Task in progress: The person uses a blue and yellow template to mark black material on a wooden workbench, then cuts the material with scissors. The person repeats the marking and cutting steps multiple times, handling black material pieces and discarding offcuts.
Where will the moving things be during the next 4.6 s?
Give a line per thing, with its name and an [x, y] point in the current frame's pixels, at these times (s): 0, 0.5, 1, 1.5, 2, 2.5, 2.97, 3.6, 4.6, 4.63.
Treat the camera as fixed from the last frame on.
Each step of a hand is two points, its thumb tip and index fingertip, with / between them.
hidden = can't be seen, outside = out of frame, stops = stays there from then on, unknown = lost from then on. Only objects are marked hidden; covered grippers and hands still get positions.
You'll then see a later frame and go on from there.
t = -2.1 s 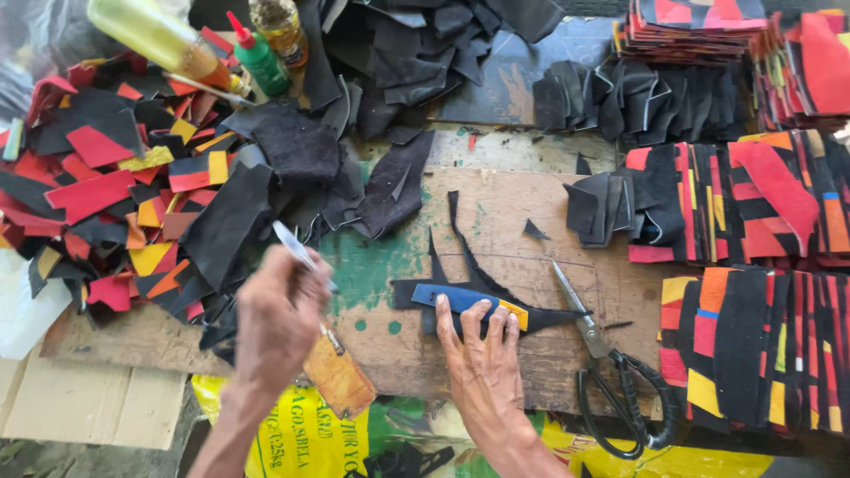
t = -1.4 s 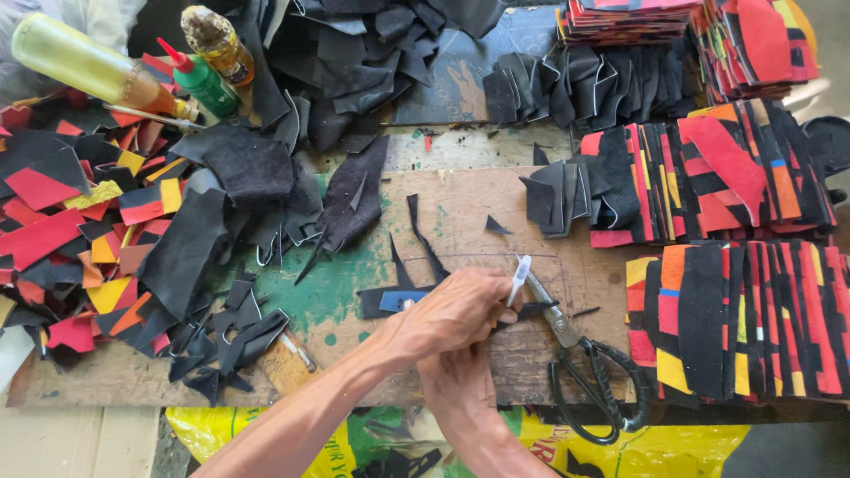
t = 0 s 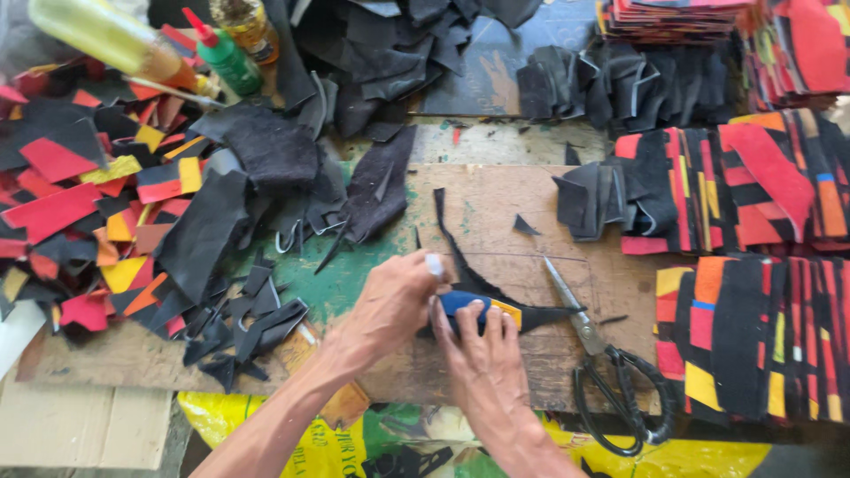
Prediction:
light blue marking pen: [434, 268] [391, 285] [375, 295] [463, 320] [471, 337] [393, 304] [382, 280] [392, 265] [321, 253] [321, 253]
blue and yellow template: [478, 307] [401, 302] [404, 302] [437, 303] [447, 304] [446, 308] [427, 310] [463, 310] [475, 361] [490, 362]
black leather piece: [481, 297] [443, 319] [442, 319] [437, 297] [434, 317] [450, 320] [445, 318] [455, 305] [450, 301] [450, 301]
left hand: [442, 288]/[445, 279] [397, 296]/[402, 280] [385, 311]/[391, 297] [465, 330]/[473, 321] [483, 344]/[502, 334] [419, 311]/[420, 304] [396, 299]/[393, 290] [408, 283]/[405, 274] [369, 307]/[348, 286] [380, 309]/[356, 286]
right hand: [465, 352]/[439, 304] [501, 326]/[428, 296] [506, 319]/[424, 296] [504, 319]/[443, 298] [500, 336]/[432, 303] [513, 322]/[437, 299] [504, 323]/[431, 297] [471, 354]/[436, 299] [511, 333]/[511, 309] [524, 337]/[525, 313]

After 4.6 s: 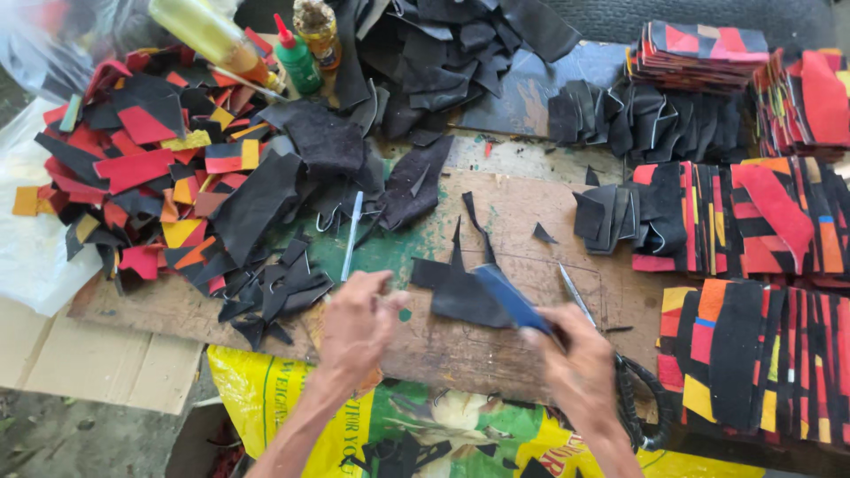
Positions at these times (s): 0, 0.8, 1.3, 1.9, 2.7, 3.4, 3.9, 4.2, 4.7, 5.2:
blue and yellow template: [513, 301] [532, 305] [545, 351] stops
black leather piece: [465, 295] [454, 319] [464, 295] [401, 304] [423, 304] [435, 321] [432, 324] [434, 322] [429, 297] [444, 279]
black-handled scissors: [616, 364] [616, 364] [616, 364] [605, 348] [552, 425] [519, 409] [514, 412] [514, 412] [520, 415] [517, 423]
left hand: [402, 292]/[382, 269] [420, 317]/[403, 298] [486, 386]/[479, 352] [446, 305]/[427, 283] [470, 313]/[447, 283] [492, 337]/[464, 302] [487, 340]/[462, 308] [490, 339]/[464, 307] [482, 331]/[475, 309] [468, 337]/[462, 289]
right hand: [531, 335]/[535, 313] [492, 333]/[532, 295] [495, 310]/[509, 299] [621, 401]/[643, 366] [519, 446]/[525, 415] [496, 444]/[505, 433] [494, 436]/[502, 440] [494, 439]/[502, 436] [493, 460]/[498, 447] [493, 465]/[508, 437]

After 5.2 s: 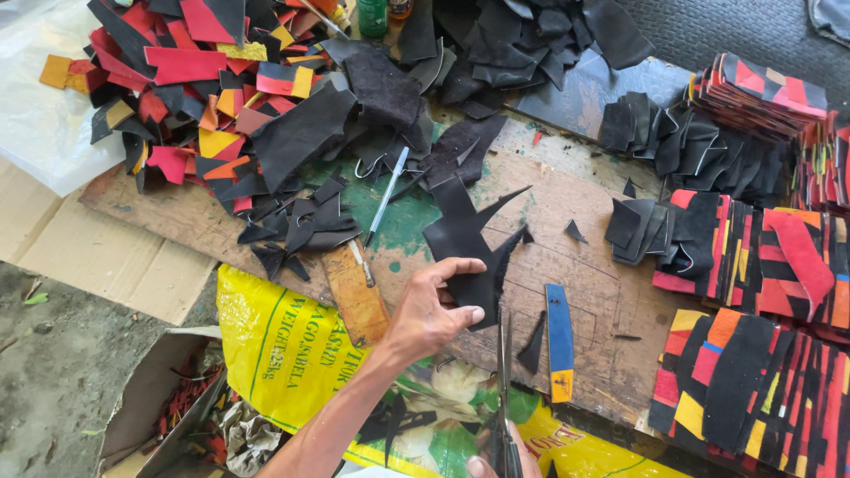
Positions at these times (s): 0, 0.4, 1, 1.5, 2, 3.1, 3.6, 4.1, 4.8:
black leather piece: [467, 255] [479, 259] [484, 259] [484, 260] [484, 262] [499, 284] [506, 291] [511, 318] [510, 322]
black-handled scissors: [503, 409] [506, 391] [510, 387] [511, 387] [507, 387] [526, 390] [524, 398] [532, 395] [533, 396]
left hand: [482, 315]/[485, 268] [491, 324]/[496, 277] [495, 326]/[492, 269] [495, 328]/[493, 272] [494, 329]/[491, 276] [511, 333]/[505, 287] [509, 332]/[505, 294] [520, 349]/[514, 298] [520, 352]/[514, 300]
right hand: [468, 446]/[484, 424] [476, 438]/[484, 410] [490, 441]/[496, 443] [501, 433]/[494, 438] [483, 431]/[486, 429] [514, 429]/[508, 418] [501, 437]/[502, 428] [512, 429]/[509, 423] [521, 437]/[517, 422]

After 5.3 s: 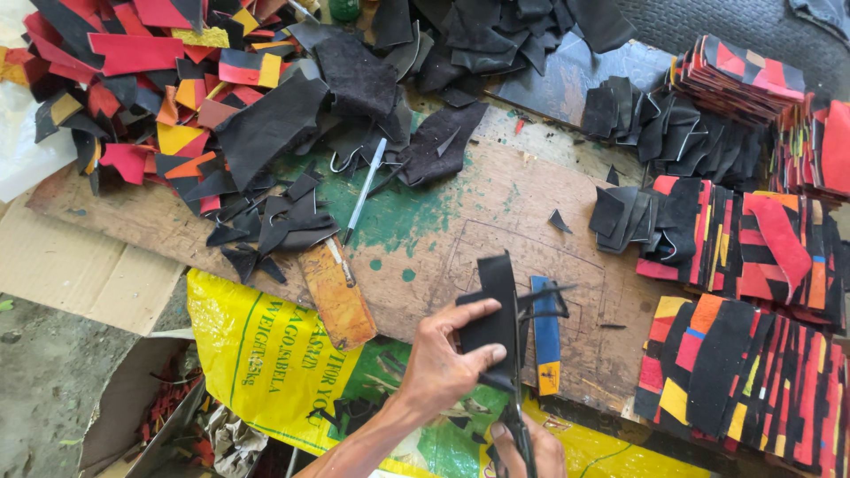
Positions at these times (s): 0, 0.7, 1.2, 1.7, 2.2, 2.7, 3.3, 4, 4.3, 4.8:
black leather piece: [494, 323] [503, 342] [495, 327] [473, 322] [471, 322] [468, 317] [485, 345] [499, 320] [497, 315] [478, 250]
black-handled scissors: [517, 392] [522, 387] [516, 373] [511, 385] [509, 381] [515, 389] [559, 341] [551, 349] [548, 345] [516, 395]
left hand: [504, 354]/[500, 304] [502, 359]/[500, 338] [499, 313]/[496, 307] [478, 328]/[483, 293] [477, 328]/[479, 293] [450, 346]/[458, 310] [460, 300]/[461, 262] [492, 338]/[489, 269] [492, 334]/[495, 267] [472, 277]/[469, 207]
right hand: [495, 422]/[496, 413] [505, 423]/[500, 423] [490, 415]/[487, 402] [489, 423]/[493, 412] [494, 417]/[491, 400] [485, 428]/[485, 419] [517, 372]/[524, 380] [503, 370]/[505, 375] [503, 375]/[505, 380] [476, 434]/[489, 411]

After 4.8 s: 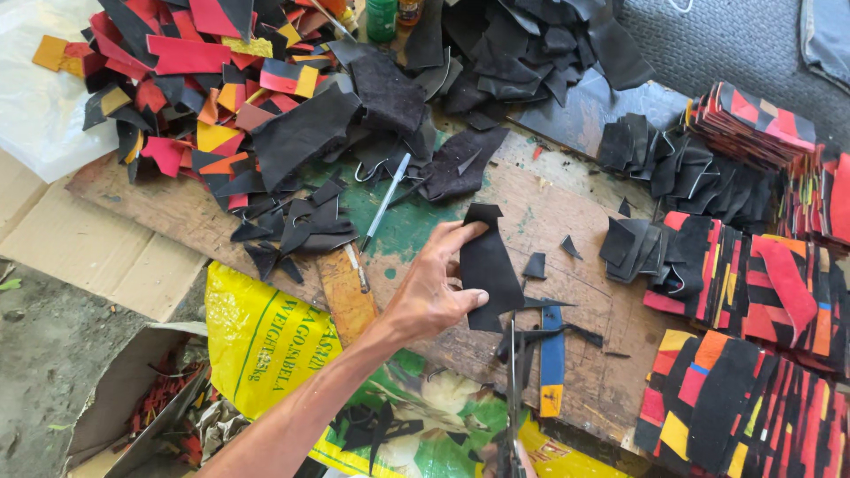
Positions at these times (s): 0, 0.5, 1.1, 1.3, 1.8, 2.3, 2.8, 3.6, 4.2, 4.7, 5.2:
black leather piece: [490, 270] [501, 280] [507, 289] [507, 291] [504, 311] [511, 320] [506, 331] [508, 363] [504, 369] [515, 395] [507, 390]
black-handled scissors: [514, 418] [509, 408] [512, 404] [512, 403] [508, 409] [515, 406] [507, 416] [515, 442] [504, 449] [525, 431] [515, 434]
left hand: [482, 295]/[484, 227] [495, 309]/[496, 235] [501, 317]/[503, 243] [500, 319]/[503, 248] [501, 324]/[507, 256] [503, 332]/[509, 268] [500, 324]/[506, 273] [509, 363]/[517, 300] [504, 357]/[509, 307] [515, 382]/[523, 333] [509, 377]/[516, 330]
right hand: [471, 454]/[485, 432] [467, 451]/[488, 420] [496, 435]/[493, 425] [485, 434]/[489, 421] [484, 443]/[484, 434] [499, 437]/[496, 438] [482, 440]/[482, 426] [494, 444]/[489, 438] [480, 440]/[479, 428] [494, 439]/[490, 420] [493, 435]/[492, 410]

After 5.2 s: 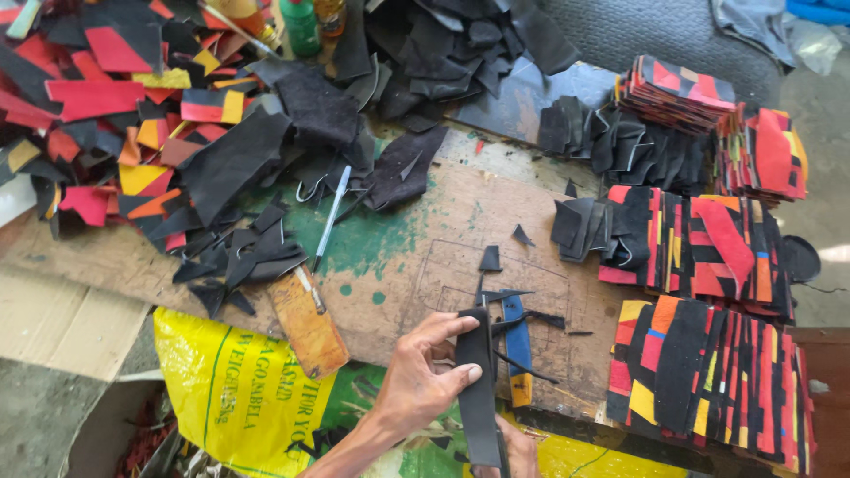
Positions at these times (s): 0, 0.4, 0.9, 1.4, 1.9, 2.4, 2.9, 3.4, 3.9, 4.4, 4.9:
black leather piece: [477, 385] [475, 382] [390, 361] [438, 331] [449, 325] [458, 319] [464, 305] [486, 291] [502, 312] [509, 224] [519, 209]
black-handled scissors: [498, 425] [493, 422] [422, 390] [486, 338] [494, 339] stops
left hand: [476, 372]/[478, 324] [473, 369]/[476, 321] [388, 363]/[379, 318] [446, 310]/[444, 280] [459, 305]/[457, 279] [467, 300]/[467, 277] [470, 304]/[468, 271] [491, 307]/[497, 267] [487, 312]/[500, 285] [484, 184]/[480, 157] [528, 172]/[536, 159]
right hand: [479, 430]/[476, 405] [473, 430]/[473, 396] [413, 425]/[417, 395] [489, 384]/[501, 349] [544, 313]/[563, 267] [544, 314]/[572, 268] [560, 310]/[599, 263] [545, 276]/[551, 247] [543, 298]/[537, 273] [532, 266]/[541, 259] [527, 318]/[535, 302]

